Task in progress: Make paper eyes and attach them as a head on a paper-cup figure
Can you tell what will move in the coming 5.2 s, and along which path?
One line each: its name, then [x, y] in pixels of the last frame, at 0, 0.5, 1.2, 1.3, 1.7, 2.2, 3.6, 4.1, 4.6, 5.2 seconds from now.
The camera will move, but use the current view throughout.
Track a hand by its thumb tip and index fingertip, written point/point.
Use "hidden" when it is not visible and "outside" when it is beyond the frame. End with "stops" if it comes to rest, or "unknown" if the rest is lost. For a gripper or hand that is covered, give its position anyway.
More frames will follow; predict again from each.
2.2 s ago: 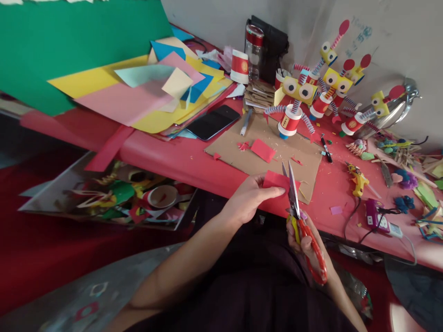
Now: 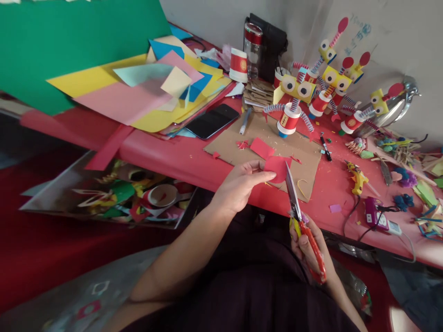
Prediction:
small red paper piece: [277, 169] [274, 165] [280, 176] [280, 177] [280, 177] [279, 175] [274, 171] [275, 176] [277, 180] [275, 177]
left hand: [279, 174]/[270, 174] [276, 168]/[264, 168] [288, 183]/[288, 181] [288, 183]/[288, 182] [289, 184]/[289, 181] [286, 184]/[285, 181] [276, 176]/[272, 175] [284, 179]/[284, 177] [287, 184]/[287, 184] [282, 181]/[282, 179]

